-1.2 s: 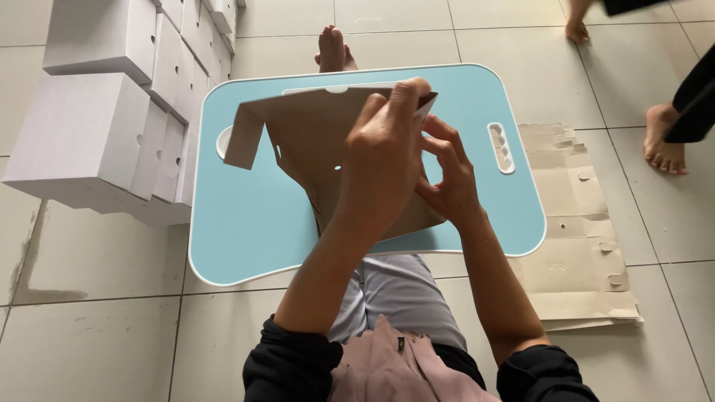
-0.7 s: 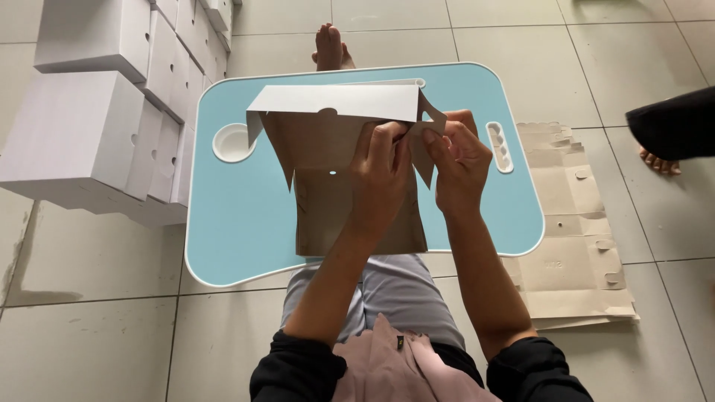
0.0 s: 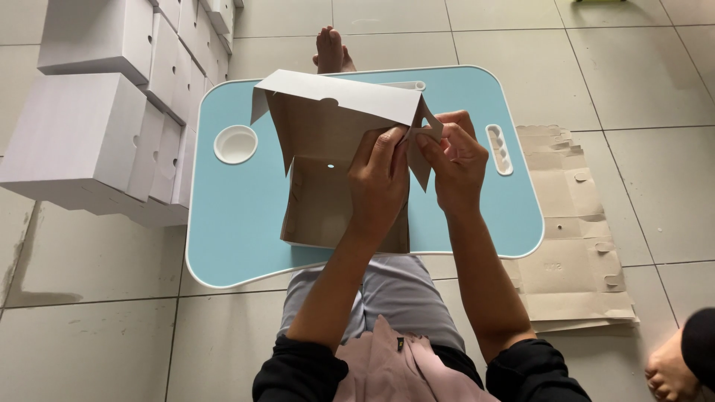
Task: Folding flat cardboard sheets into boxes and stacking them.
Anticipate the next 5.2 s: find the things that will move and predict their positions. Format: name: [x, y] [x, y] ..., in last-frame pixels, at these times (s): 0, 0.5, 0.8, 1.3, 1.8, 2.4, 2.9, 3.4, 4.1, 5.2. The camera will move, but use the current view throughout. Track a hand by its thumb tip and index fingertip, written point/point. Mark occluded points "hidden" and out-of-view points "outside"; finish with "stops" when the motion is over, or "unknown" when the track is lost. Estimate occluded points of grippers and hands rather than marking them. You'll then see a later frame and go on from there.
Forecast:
white cardboard box with brown interior: [341, 162] [339, 161] [339, 162] [339, 161] [336, 162] [334, 160] [333, 155] [344, 152] [388, 159] [406, 167]
left hand: [407, 139]/[409, 128] [406, 144]/[409, 127] [405, 145]/[410, 128] [401, 148]/[407, 133] [400, 147]/[405, 137] [401, 147]/[406, 133] [402, 151]/[404, 145] [409, 163]/[418, 142] [355, 154]/[316, 151] [355, 170]/[352, 169]
right hand: [419, 134]/[417, 136] [418, 135]/[416, 136] [419, 136]/[417, 136] [417, 137]/[414, 137] [406, 138]/[408, 137] [415, 141]/[419, 136] [412, 148]/[416, 141] [407, 152]/[425, 138] [420, 163]/[428, 150] [367, 169]/[372, 172]

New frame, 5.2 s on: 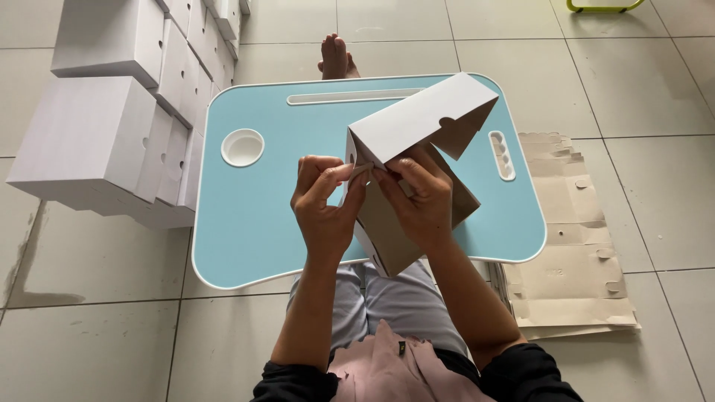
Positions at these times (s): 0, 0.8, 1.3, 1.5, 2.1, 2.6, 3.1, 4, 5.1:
white cardboard box with brown interior: [416, 168] [418, 163] [407, 163] [406, 160] [387, 164] [388, 192] [394, 195] [374, 194] [69, 42]
left hand: [366, 171]/[362, 170] [354, 173]/[351, 169] [372, 177]/[320, 129] [356, 178]/[322, 137] [312, 161]/[320, 148] [314, 185]/[327, 164] [349, 201]/[342, 152] [360, 225]/[327, 182] [22, 23]/[25, 47]
right hand: [377, 170]/[381, 173] [376, 166]/[372, 157] [411, 169]/[405, 157] [495, 153]/[505, 135] [447, 147]/[448, 149] [442, 181]/[431, 150] [455, 174]/[445, 139] [417, 195]/[418, 170] [291, 165]/[283, 164]

